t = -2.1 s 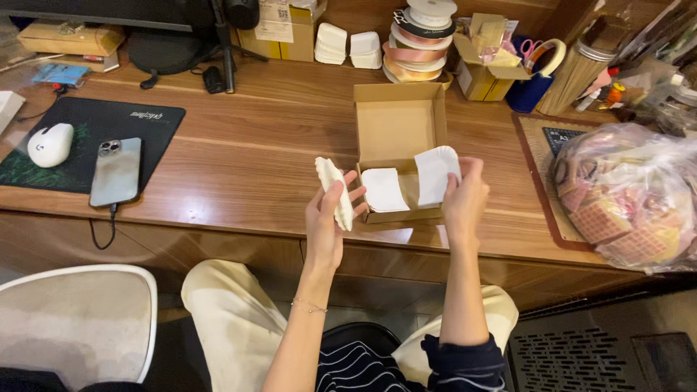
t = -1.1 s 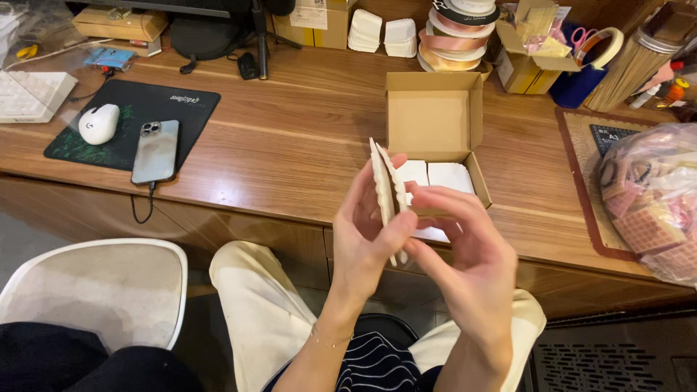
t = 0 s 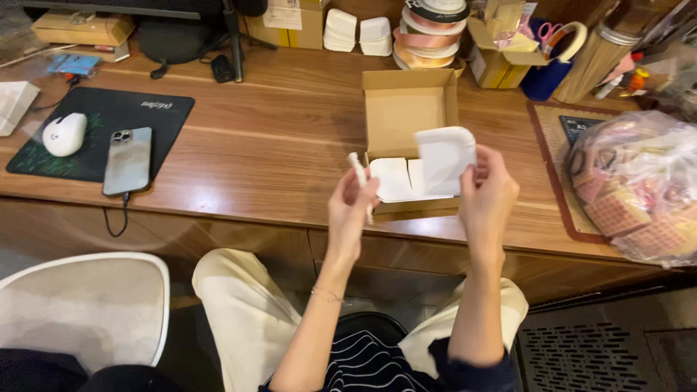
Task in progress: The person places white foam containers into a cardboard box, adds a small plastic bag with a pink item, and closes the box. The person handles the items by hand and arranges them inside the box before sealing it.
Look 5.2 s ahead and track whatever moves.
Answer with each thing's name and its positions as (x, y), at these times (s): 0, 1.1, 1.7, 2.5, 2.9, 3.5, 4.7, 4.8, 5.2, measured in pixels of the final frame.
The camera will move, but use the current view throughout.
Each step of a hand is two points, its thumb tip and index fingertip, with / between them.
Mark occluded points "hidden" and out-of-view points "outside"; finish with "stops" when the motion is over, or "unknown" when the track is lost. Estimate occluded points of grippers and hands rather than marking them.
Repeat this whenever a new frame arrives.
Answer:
white foam trays: (445, 161) (446, 142) stops
white foam trays: (362, 187) (350, 62) (343, 13) stops
clear bag of disposable gloves: hidden outside outside outside outside (302, 90) (320, 132) (316, 126) (295, 100)
clear disposable plastic gloves: hidden hidden hidden hidden hidden hidden (331, 134) (326, 128) (314, 123)
left hand: (383, 181)/(362, 167) (346, 75)/(340, 71) (354, 98)/(353, 97) (314, 7)/(319, 8) outside (283, 51)/(291, 69) (298, 147)/(284, 139) (302, 145)/(288, 137) (287, 117)/(282, 125)
right hand: (467, 172)/(470, 151) (478, 161)/(484, 155) (483, 150)/(479, 150) (441, 68)/(437, 63) (432, 38)/(421, 38) (344, 97)/(336, 88) (320, 161)/(333, 150) (320, 153)/(326, 148) (316, 104)/(320, 106)

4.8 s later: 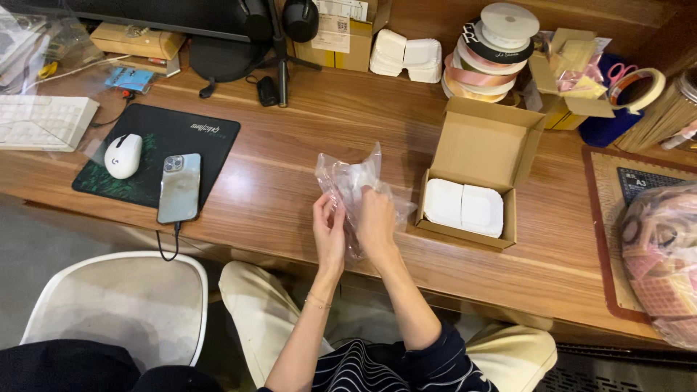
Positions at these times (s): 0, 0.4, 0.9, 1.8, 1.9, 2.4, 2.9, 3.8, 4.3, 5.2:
clear bag of disposable gloves: (357, 196) (343, 199) (375, 162) (418, 119) stops
clear disposable plastic gloves: (365, 180) (355, 192) (439, 132) (447, 155) (442, 159) (495, 166) (486, 192) (495, 161) (479, 186) (454, 198)
left hand: (341, 203)/(327, 191) (331, 193)/(323, 185) (347, 166)/(335, 145) (434, 133)/(435, 121) (427, 138)/(426, 122) (410, 128)/(431, 129) (475, 158)/(481, 148) (461, 170)/(463, 142) (462, 175)/(461, 149) (441, 188)/(442, 188)
right hand: (356, 204)/(362, 198) (359, 174)/(363, 175) (523, 118)/(510, 116) (535, 161)/(492, 149) (478, 170)/(469, 158) (523, 152)/(527, 151) (539, 151)/(531, 146) (527, 193)/(528, 185) (483, 185)/(488, 176) (444, 196)/(443, 184)

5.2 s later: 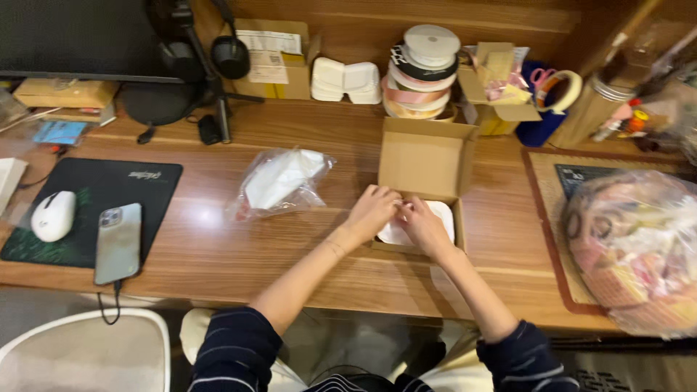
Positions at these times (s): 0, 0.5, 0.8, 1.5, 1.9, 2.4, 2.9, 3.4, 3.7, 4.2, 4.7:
clear bag of disposable gloves: (281, 181) (305, 150) outside (264, 120) (252, 118) (257, 148) (281, 35) (271, 43) stops
clear disposable plastic gloves: (408, 221) (410, 227) (411, 231) (396, 203) stops
long slim white carton: hidden hidden hidden hidden (275, 87) (291, 64) (435, 57) (314, 34) (277, 54) stops
left hand: (395, 212)/(396, 212) (295, 182)/(289, 157) (299, 36)/(307, 22) (280, 179)/(272, 169) (262, 162)/(267, 171) (268, 190)/(266, 181) (279, 50)/(281, 44) outside (282, 18)/(294, 21) (281, 4)/outside (273, 20)/(279, 20)
right hand: (397, 220)/(395, 209) (401, 233)/(396, 214) (397, 237)/(394, 217) (331, 47)/(330, 58) (287, 79)/(280, 82) (306, 53)/(316, 53) (461, 64)/(464, 61) (368, 34)/(373, 33) (350, 57)/(346, 43) (336, 88)/(332, 90) (338, 65)/(340, 65)

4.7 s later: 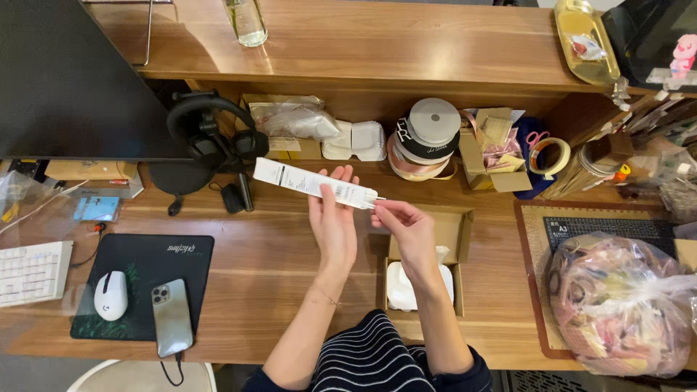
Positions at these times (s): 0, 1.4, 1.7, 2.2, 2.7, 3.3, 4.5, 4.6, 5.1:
clear disposable plastic gloves: (412, 283) (412, 283) (412, 283) (412, 283) (412, 283) (429, 270) (425, 275) (422, 276) (436, 253)
long slim white carton: (316, 184) (334, 181) (346, 185) (327, 135) (280, 102) stops
thin gold candles: (376, 201) (396, 153) (392, 154) (474, 142) (432, 181) hidden (428, 272) (430, 273) (433, 250)
left hand: (325, 187)/(326, 172) (357, 169)/(354, 160) (357, 174)/(361, 163) (334, 127)/(335, 127) (386, 208)/(394, 186) (414, 271)/(408, 247) (422, 276)/(422, 276) (419, 279)/(422, 274) (426, 256)/(424, 249)
right hand: (376, 208)/(376, 201) (403, 138)/(406, 130) (391, 135)/(404, 138) (521, 121)/(521, 135) (476, 213)/(476, 212) (496, 304)/(493, 297) (428, 300)/(433, 282) (429, 294)/(426, 283) (516, 129)/(520, 126)

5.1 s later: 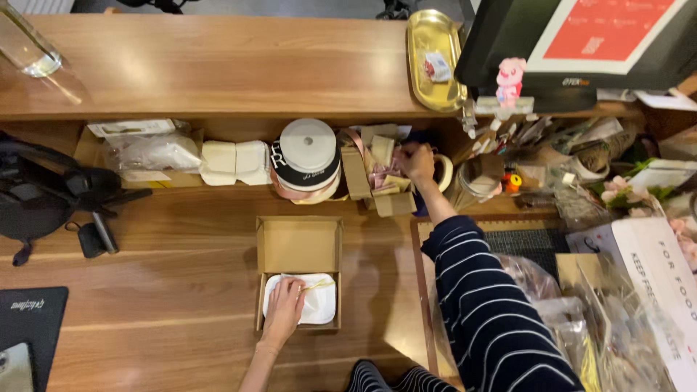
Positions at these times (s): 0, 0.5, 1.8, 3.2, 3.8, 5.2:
pink packet with dark cartoon print: (401, 159) (363, 238) (385, 184) (411, 167) (384, 174) hidden
left hand: (305, 294)/(304, 286) (301, 298)/(298, 286) (295, 294)/(297, 286) (376, 169)/(373, 166) (365, 164)/(361, 164) (388, 205)/(377, 200)
right hand: (399, 149)/(406, 145) (366, 274)/(371, 265) (387, 205)/(383, 199) (425, 171)/(428, 170) (384, 193)/(381, 183) (384, 180)/(387, 177)

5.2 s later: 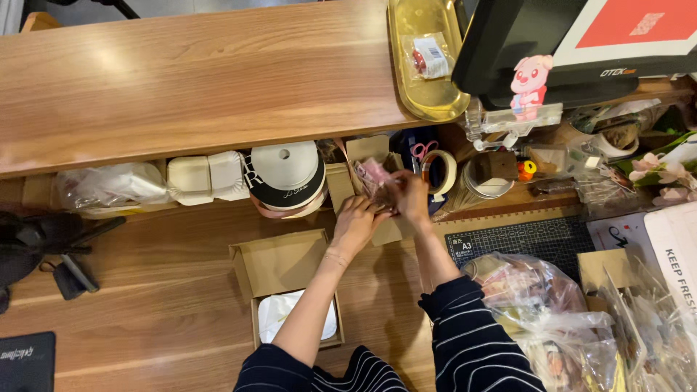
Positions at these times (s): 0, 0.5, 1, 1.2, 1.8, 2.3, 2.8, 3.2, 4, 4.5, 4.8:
brown cardboard mailer box: (286, 290) (286, 290) (286, 290) (286, 290) (286, 290) (286, 290) (286, 290) (286, 290) (298, 341) (312, 365) (313, 352)
small clear packet with pink item: hidden (367, 178) (365, 188) (373, 181) (368, 196) (360, 301) (278, 350) outside outside hidden hidden
left hand: (390, 216)/(378, 210) (365, 167)/(372, 184) (353, 169)/(350, 171) (372, 177)/(366, 175) (349, 169)/(346, 169) (324, 235)/(330, 220) (276, 317)/(265, 318) (279, 325)/(264, 327) (253, 341)/(231, 315) outside/(274, 377) outside/(276, 363)
right hand: (385, 182)/(388, 178) (386, 200)/(383, 197) (380, 205)/(389, 192) (387, 205)/(394, 189) (467, 284)/(461, 270) (384, 230)/(388, 218) (373, 195)/(376, 183) (341, 278)/(344, 265) (342, 301)/(337, 283) (361, 387)/(340, 352) (355, 377)/(342, 344)

